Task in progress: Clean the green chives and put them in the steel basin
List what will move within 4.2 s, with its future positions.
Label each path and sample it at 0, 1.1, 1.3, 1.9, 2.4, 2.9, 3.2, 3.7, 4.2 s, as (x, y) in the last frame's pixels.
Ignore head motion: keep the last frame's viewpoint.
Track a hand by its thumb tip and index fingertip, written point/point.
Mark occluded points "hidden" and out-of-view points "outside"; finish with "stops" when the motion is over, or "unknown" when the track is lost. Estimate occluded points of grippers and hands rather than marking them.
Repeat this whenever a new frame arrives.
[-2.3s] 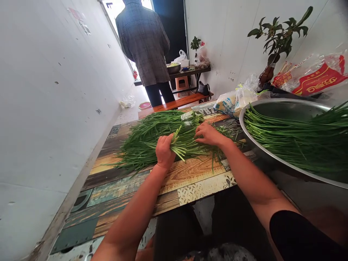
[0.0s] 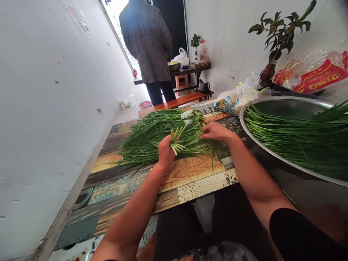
left hand: (178, 139)/(178, 135) (183, 143)/(186, 144) (183, 144)/(186, 144) (183, 142)/(185, 142) (179, 142)/(182, 141) (181, 142)/(182, 145) (180, 143)/(184, 144) (181, 142)/(182, 146) (182, 143)/(183, 147)
right hand: (201, 137)/(205, 138) (197, 122)/(199, 126) (204, 118)/(207, 123) (191, 133)/(196, 135) (185, 134)/(187, 133) (187, 135)/(188, 138) (188, 135)/(188, 137) (203, 122)/(205, 124) (190, 134)/(189, 132)

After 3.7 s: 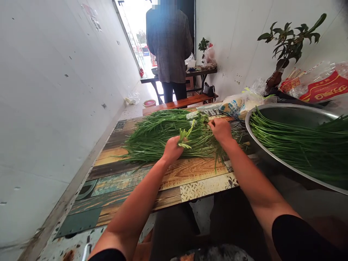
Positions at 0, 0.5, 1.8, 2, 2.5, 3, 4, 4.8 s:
left hand: (185, 142)/(186, 145) (186, 143)/(187, 147) (185, 147)/(187, 144) (185, 146)/(186, 145) (184, 146)/(185, 145) (184, 147)/(185, 145) (180, 142)/(182, 137) (181, 143)/(184, 139)
right hand: (207, 124)/(209, 126) (195, 134)/(194, 133) (196, 130)/(198, 133) (199, 127)/(199, 129) (210, 124)/(211, 121) (206, 125)/(207, 128) (200, 136)/(202, 140) (202, 135)/(204, 139)

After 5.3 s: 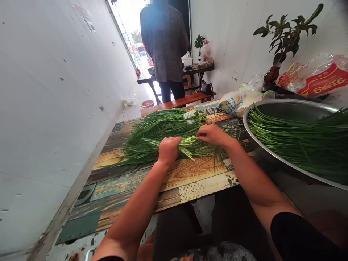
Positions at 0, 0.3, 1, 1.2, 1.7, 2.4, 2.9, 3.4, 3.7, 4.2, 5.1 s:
left hand: (179, 144)/(182, 140) (178, 144)/(182, 140) (178, 140)/(180, 134) (179, 141)/(182, 135) (181, 141)/(182, 136) (181, 140)/(182, 136) (181, 141)/(182, 136) (184, 142)/(184, 139) (182, 141)/(182, 137) (182, 142)/(183, 138) (178, 140)/(181, 133)
right hand: (197, 138)/(198, 140) (197, 137)/(199, 140) (196, 135)/(199, 137) (196, 133)/(199, 136) (199, 129)/(197, 128) (198, 125)/(199, 130) (197, 132)/(197, 131) (187, 130)/(197, 138) (200, 121)/(202, 127) (191, 137)/(191, 136) (202, 121)/(200, 124)

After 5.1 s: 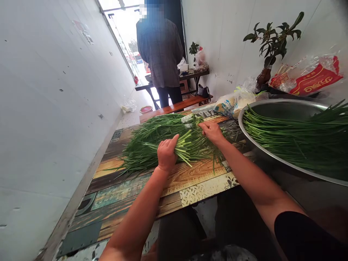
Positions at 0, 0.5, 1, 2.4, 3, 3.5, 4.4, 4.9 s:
handful of green chives: (169, 149) (151, 137) (87, 116) (166, 150) stops
left hand: (176, 144)/(179, 137) (159, 127)/(158, 129) (103, 98)/(93, 90) (178, 148)/(177, 152) (179, 147)/(176, 153) (179, 147)/(177, 152) (178, 149)/(178, 153) (177, 150)/(177, 153)
right hand: (199, 124)/(197, 127) (184, 145)/(182, 134) (180, 158)/(178, 139) (182, 144)/(181, 146) (198, 132)/(194, 127) (186, 139)/(186, 140) (199, 128)/(195, 131) (195, 128)/(200, 134)

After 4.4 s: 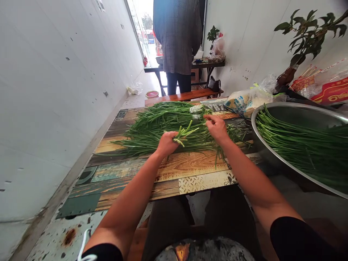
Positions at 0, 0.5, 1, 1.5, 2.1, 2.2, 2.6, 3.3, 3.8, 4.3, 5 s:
right hand: (208, 121)/(203, 123) (204, 120)/(207, 127) (196, 138)/(197, 140) (204, 137)/(203, 138) (203, 132)/(201, 133) (201, 133)/(200, 133) (208, 118)/(212, 124) (199, 131)/(209, 136) (194, 135)/(204, 139) (204, 133)/(209, 135) (190, 133)/(191, 134)

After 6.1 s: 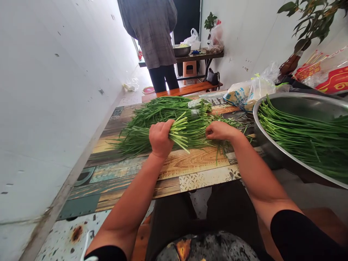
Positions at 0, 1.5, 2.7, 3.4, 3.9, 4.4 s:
handful of green chives: (164, 133) (173, 136) (173, 137) (172, 137) stops
left hand: (172, 128)/(173, 122) (184, 133)/(185, 137) (185, 135)/(183, 138) (184, 134)/(181, 138) (185, 134)/(181, 140) (179, 131)/(179, 132)
right hand: (209, 137)/(209, 139) (187, 130)/(189, 131) (188, 131)/(190, 132) (196, 124)/(201, 128) (191, 126)/(194, 131) (206, 142)/(211, 141)

